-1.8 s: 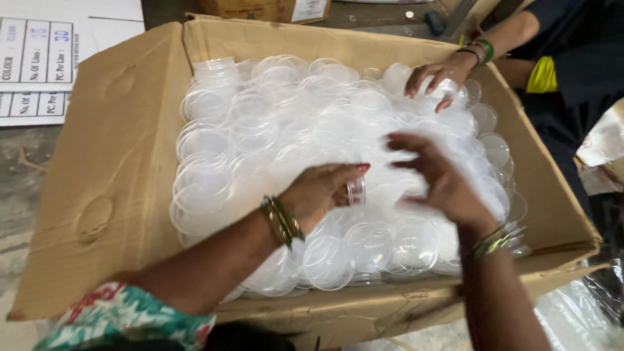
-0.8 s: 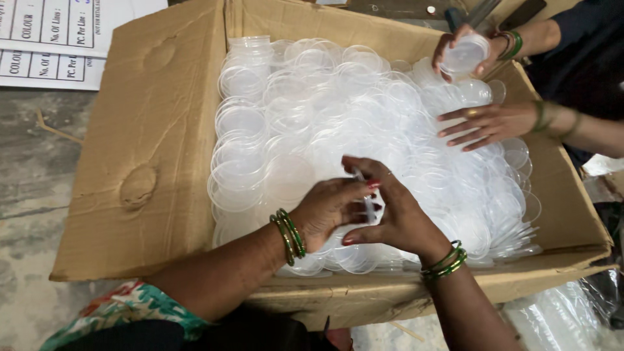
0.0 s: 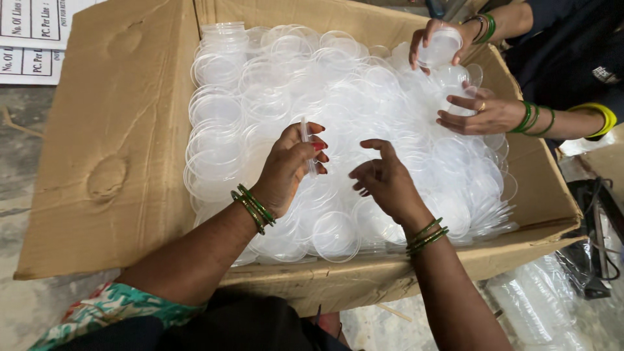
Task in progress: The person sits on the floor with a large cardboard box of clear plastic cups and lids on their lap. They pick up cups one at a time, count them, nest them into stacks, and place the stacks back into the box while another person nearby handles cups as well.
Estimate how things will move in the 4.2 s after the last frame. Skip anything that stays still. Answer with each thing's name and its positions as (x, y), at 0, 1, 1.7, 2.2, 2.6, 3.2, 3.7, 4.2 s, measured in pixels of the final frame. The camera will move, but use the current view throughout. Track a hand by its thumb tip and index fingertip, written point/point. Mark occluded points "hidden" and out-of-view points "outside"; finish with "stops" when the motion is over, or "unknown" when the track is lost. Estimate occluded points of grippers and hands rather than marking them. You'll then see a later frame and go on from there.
stack of clear plastic lids: (308, 146) (323, 149) (320, 158) (308, 159) (320, 169) (303, 152) (318, 163) (315, 164)
left hand: (313, 148)/(322, 132) (327, 147)/(332, 133) (314, 123)/(332, 132) (318, 128)/(320, 127) (331, 136)/(341, 140) (325, 136)/(313, 128) (337, 135)/(331, 137) (327, 147)/(334, 139)
right hand: (364, 174)/(363, 153) (425, 167)/(431, 162) (367, 155)/(364, 139) (402, 150)/(402, 148) (359, 165)/(373, 162) (336, 215)/(348, 193) (402, 168)/(408, 157) (347, 210)/(347, 187)

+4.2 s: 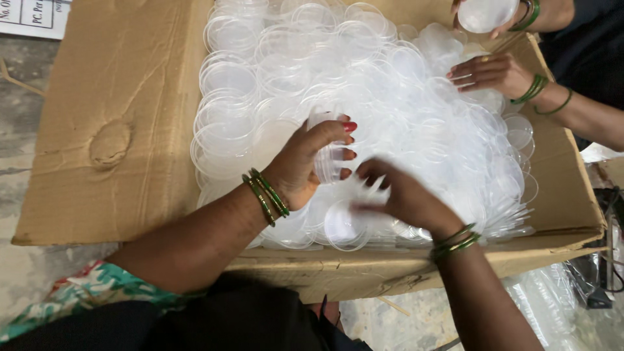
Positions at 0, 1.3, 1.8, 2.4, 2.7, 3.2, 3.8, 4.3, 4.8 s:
stack of clear plastic lids: (328, 148) (334, 157) (328, 150) (328, 148) (327, 148) (327, 143) (346, 169) (311, 122) (309, 129)
left hand: (344, 131)/(350, 123) (358, 147)/(353, 133) (347, 143)/(342, 125) (344, 137)/(343, 121) (343, 136)/(341, 120) (348, 132)/(342, 118) (369, 154)/(372, 145) (329, 116)/(322, 88) (327, 121)/(316, 96)
right hand: (356, 199)/(358, 175) (398, 207)/(408, 195) (344, 218)/(348, 207) (328, 221)/(336, 215) (322, 232)/(323, 209) (356, 200)/(360, 184) (409, 180)/(417, 167) (361, 151)/(365, 149) (352, 183)/(352, 167)

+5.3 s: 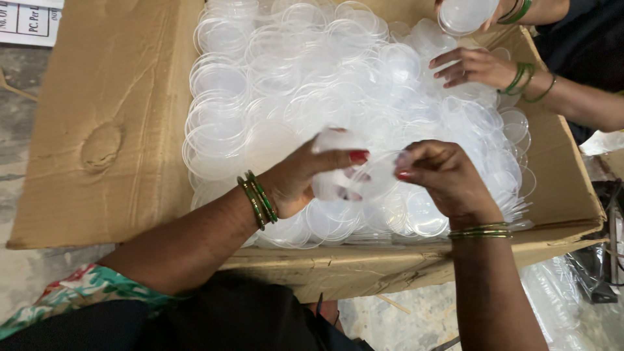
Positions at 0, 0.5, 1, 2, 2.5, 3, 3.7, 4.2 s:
stack of clear plastic lids: (336, 168) (307, 130) (308, 130) (341, 182) (325, 148) (309, 138) stops
left hand: (354, 158)/(357, 138) (333, 135)/(315, 99) (332, 131)/(310, 100) (339, 162)/(375, 157) (331, 153)/(348, 126) (330, 138)/(319, 106) stops
right hand: (402, 173)/(404, 164) (344, 176)/(364, 170) (401, 175)/(400, 173) (371, 170)/(381, 140) (373, 163)/(377, 131) (378, 172)/(380, 159) (408, 165)/(417, 152) (387, 181)/(410, 167)

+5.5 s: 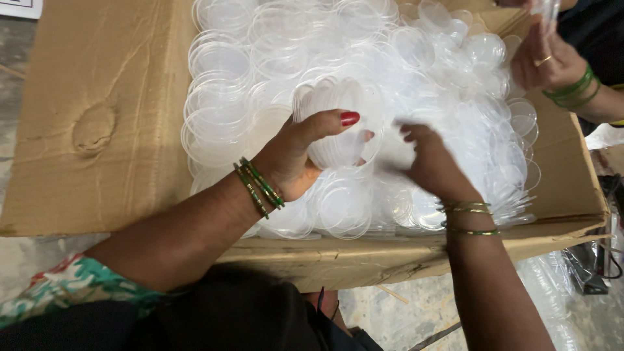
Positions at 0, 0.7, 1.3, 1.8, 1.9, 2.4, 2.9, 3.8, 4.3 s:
stack of clear plastic lids: (332, 125) (337, 128) (350, 155) (371, 171) (382, 138) (338, 118) (335, 125) (345, 128) (341, 131)
left hand: (342, 125)/(359, 107) (350, 131)/(349, 105) (361, 146)/(378, 128) (369, 184)/(382, 139) (377, 154)/(359, 111) (351, 90)/(336, 100) (349, 94)/(334, 101) (348, 101)/(336, 112) (349, 110)/(326, 114)
right hand: (378, 162)/(388, 113) (411, 140)/(441, 104) (341, 209)/(380, 112) (366, 205)/(373, 134) (368, 170)/(391, 114) (371, 154)/(388, 121) (338, 206)/(352, 178) (383, 141)/(403, 97) (405, 201)/(406, 144)

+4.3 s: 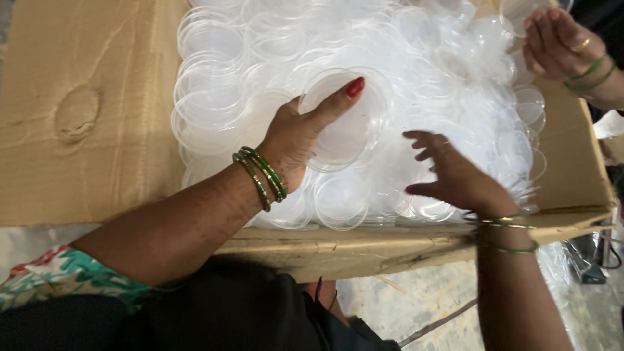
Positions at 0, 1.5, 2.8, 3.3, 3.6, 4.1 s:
stack of clear plastic lids: (341, 118) (357, 161) outside outside outside outside
left hand: (349, 95)/(326, 101) (360, 144)/(369, 128) unknown
right hand: (407, 191)/(408, 132) (426, 161)/(387, 147) (310, 191)/(340, 142) (331, 186)/(353, 160) (329, 190)/(350, 164) (334, 198)/(352, 180)

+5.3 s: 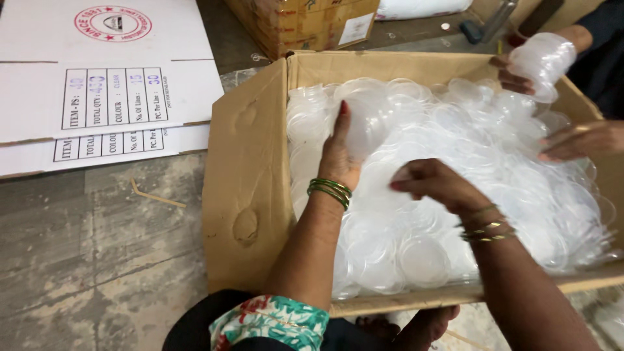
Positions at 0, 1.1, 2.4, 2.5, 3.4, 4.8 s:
stack of clear plastic lids: (369, 122) (394, 137) (400, 145) (403, 146) (380, 114) (376, 112)
left hand: (341, 111)/(353, 104) (375, 123)/(391, 117) (388, 132)/(385, 115) (389, 134)/(388, 115) (343, 106)/(361, 97) (340, 106)/(360, 94)
right hand: (396, 188)/(396, 188) (429, 143)/(418, 132) (441, 126)/(438, 129) (443, 128)/(432, 128) (457, 126)/(456, 126) (380, 182)/(390, 146)

